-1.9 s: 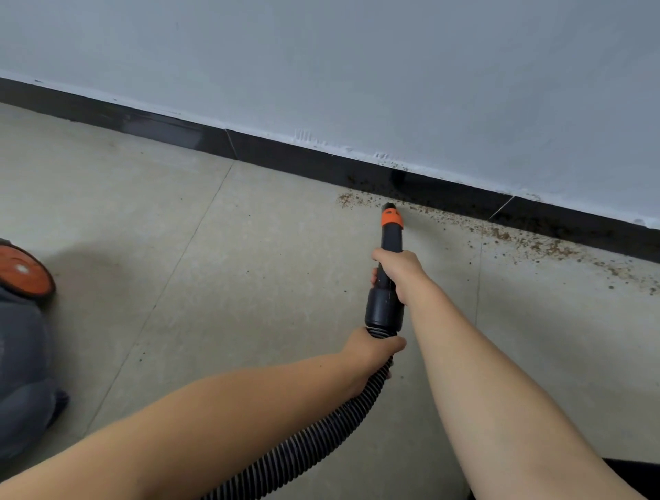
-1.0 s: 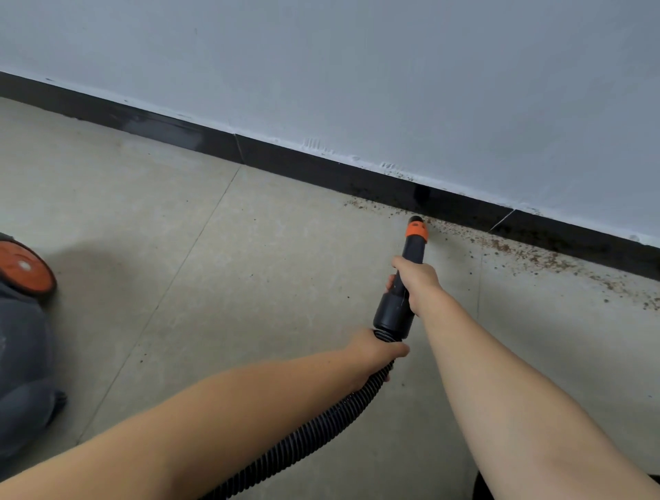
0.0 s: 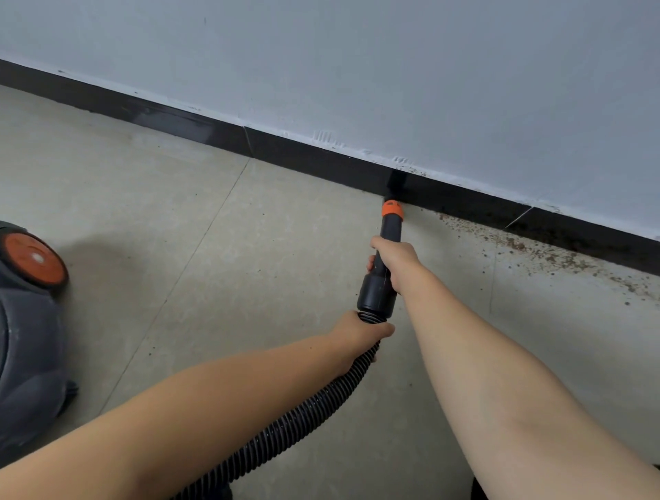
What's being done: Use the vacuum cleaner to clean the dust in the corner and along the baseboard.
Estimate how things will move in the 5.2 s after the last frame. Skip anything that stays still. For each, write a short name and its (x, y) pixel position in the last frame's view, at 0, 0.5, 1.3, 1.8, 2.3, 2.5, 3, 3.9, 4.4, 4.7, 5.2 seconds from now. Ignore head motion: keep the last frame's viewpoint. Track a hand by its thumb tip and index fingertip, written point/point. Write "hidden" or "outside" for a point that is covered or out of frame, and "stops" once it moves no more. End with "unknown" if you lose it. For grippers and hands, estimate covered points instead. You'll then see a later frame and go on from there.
black vacuum hose with orange-collared nozzle: (376, 295) (406, 301) (394, 317) (462, 392) (484, 417) (470, 412) (505, 388) (536, 423) (518, 401) (499, 373) (534, 403)
left hand: (392, 329)/(383, 327) (423, 339)/(414, 335) (415, 351)/(406, 348) (474, 442)/(466, 437) (489, 469)/(479, 460) (483, 466)/(475, 460) (523, 438)/(509, 426) (556, 472)/(537, 458) (539, 446)/(522, 434) (521, 416)/(507, 408) (551, 450)/(537, 438)
right hand: (369, 247)/(375, 248) (393, 254)/(398, 254) (376, 266)/(381, 265) (453, 326)/(459, 328) (483, 353)/(490, 358) (455, 342)/(460, 343) (497, 330)/(502, 330) (525, 357)/(532, 358) (510, 340)/(517, 341) (483, 316)/(487, 315) (530, 344)/(538, 345)

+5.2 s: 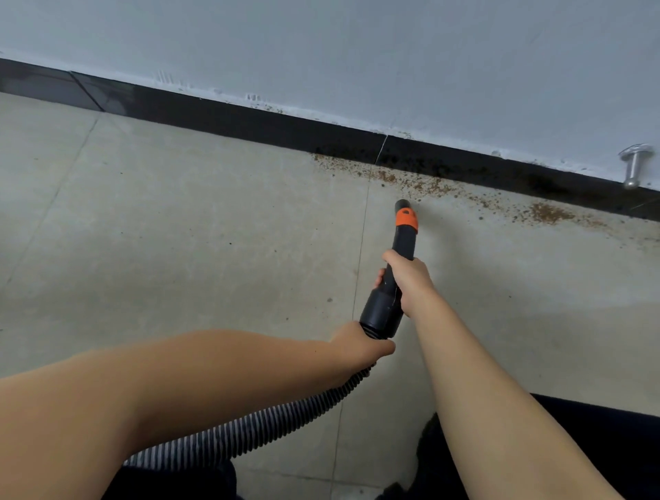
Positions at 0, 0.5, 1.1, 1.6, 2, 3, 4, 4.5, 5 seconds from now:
black vacuum hose with orange-collared nozzle: (382, 312) (384, 301) (375, 291) (401, 286) (376, 277) (369, 272) (347, 255) (320, 251) (330, 255)
left hand: (391, 348)/(382, 340) (398, 335)/(389, 329) (390, 325)/(380, 321) (410, 316)/(399, 311) (390, 309)/(381, 306) (379, 304)/(370, 298) (364, 284)/(354, 283) (338, 277)/(330, 278) (348, 282)/(339, 282)
right hand: (381, 262)/(387, 262) (374, 249)/(380, 250) (359, 241)/(363, 241) (404, 239)/(409, 241) (362, 229)/(368, 229) (365, 226)/(371, 225) (327, 209)/(333, 211) (298, 206)/(305, 206) (312, 209)/(319, 209)

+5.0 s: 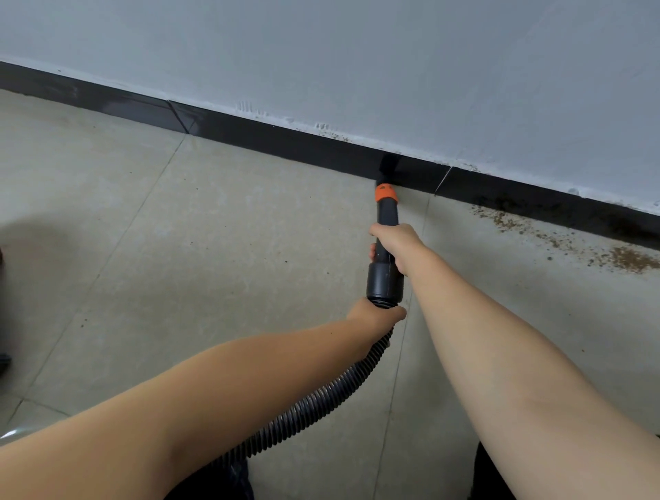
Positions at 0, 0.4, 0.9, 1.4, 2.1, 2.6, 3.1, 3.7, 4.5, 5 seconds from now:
black vacuum hose with orange-collared nozzle: (385, 283) (396, 288) (423, 306) (447, 355) (476, 407) (496, 403) (535, 382) (569, 384) (563, 366) (571, 354)
left hand: (402, 314)/(392, 313) (410, 322)/(400, 316) (438, 345)/(428, 337) (459, 397)/(452, 390) (489, 458)/(477, 452) (500, 447)/(486, 434) (544, 427)/(531, 417) (599, 431)/(577, 420) (590, 410)/(576, 401) (591, 395)/(574, 383)
right hand: (370, 236)/(376, 236) (387, 240)/(393, 240) (410, 255)/(415, 256) (433, 297)/(439, 296) (458, 333)/(466, 336) (497, 337)/(504, 343) (535, 324)/(542, 328) (561, 323)/(568, 325) (539, 305)/(543, 307) (563, 299)/(569, 300)

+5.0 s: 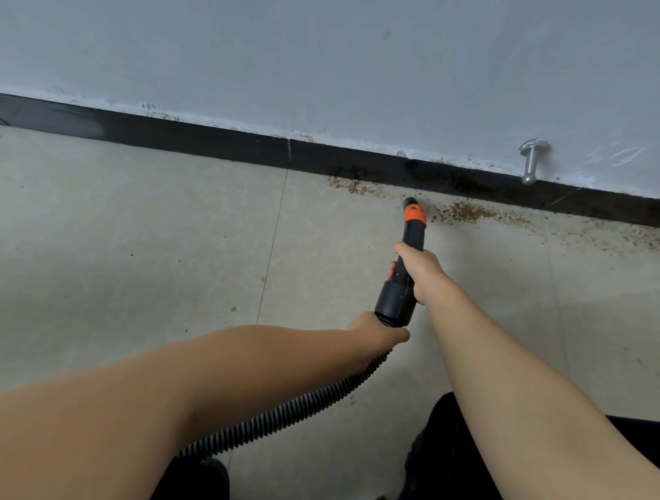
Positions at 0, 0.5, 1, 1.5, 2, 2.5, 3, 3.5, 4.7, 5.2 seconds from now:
black vacuum hose with orange-collared nozzle: (395, 303) (357, 292) (400, 283) (375, 283) (354, 277) (343, 273) (376, 307) (399, 333) (474, 334) (470, 329)
left hand: (405, 336)/(396, 328) (374, 322)/(366, 318) (411, 314)/(402, 308) (388, 312)/(381, 308) (370, 304)/(361, 302) (360, 299)/(352, 297) (391, 337)/(382, 335) (403, 367)/(394, 361) (493, 365)/(474, 357) (500, 359)/(481, 360)
right hand: (390, 254)/(396, 255) (339, 245)/(344, 243) (397, 237)/(403, 239) (360, 235)/(365, 235) (333, 230)/(339, 229) (318, 229)/(325, 227) (359, 255)/(365, 254) (405, 281)/(412, 283) (471, 282)/(478, 283) (452, 278)/(457, 276)

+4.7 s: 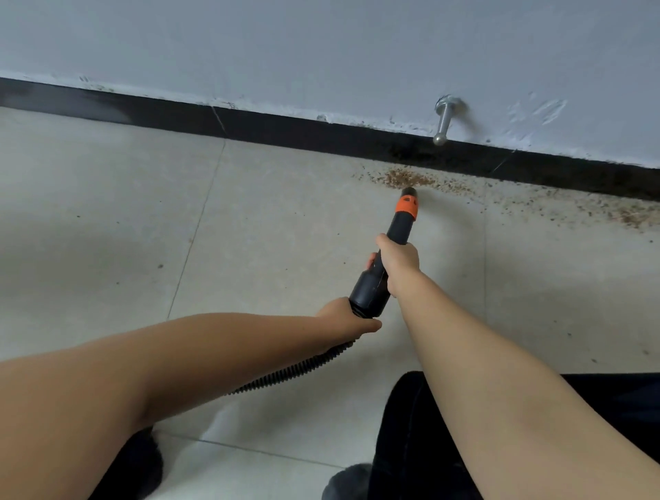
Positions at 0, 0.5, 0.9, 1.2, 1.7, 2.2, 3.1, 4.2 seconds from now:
black vacuum hose with orange-collared nozzle: (370, 294) (364, 288) (386, 289) (389, 276) (405, 278) (397, 268) (387, 260) (392, 274)
left hand: (379, 322)/(367, 315) (384, 317)/(371, 319) (394, 319)/(384, 320) (400, 306)/(392, 307) (412, 308)/(403, 307) (410, 296)/(402, 296) (400, 287)/(392, 290) (405, 303)/(398, 303)
right hand: (376, 244)/(382, 246) (353, 239)/(359, 238) (382, 240)/(390, 242) (381, 228)/(387, 230) (400, 231)/(406, 232) (384, 219)/(389, 220) (375, 212)/(381, 213) (370, 225)/(378, 226)

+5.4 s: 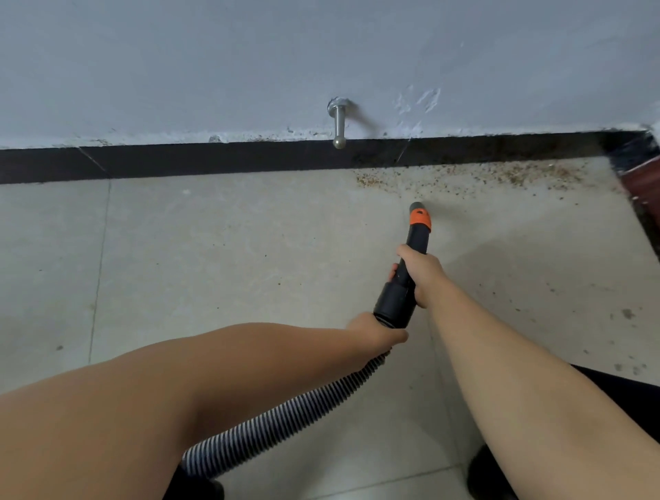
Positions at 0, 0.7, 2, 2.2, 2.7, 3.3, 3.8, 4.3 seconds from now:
black vacuum hose with orange-collared nozzle: (395, 304) (419, 300) (416, 278) (431, 266) (424, 260) (407, 260) (418, 269) (440, 265)
left hand: (404, 336)/(389, 331) (434, 327)/(421, 324) (438, 300)/(425, 303) (449, 291)/(433, 292) (445, 285)/(431, 289) (430, 280)/(419, 286) (442, 290)/(431, 294) (457, 290)/(442, 291)
right hand: (393, 257)/(400, 258) (415, 251)/(421, 253) (395, 234)/(401, 233) (418, 224)/(424, 225) (403, 220)/(409, 220) (377, 222)/(380, 222) (384, 231)/(388, 230) (427, 222)/(432, 224)

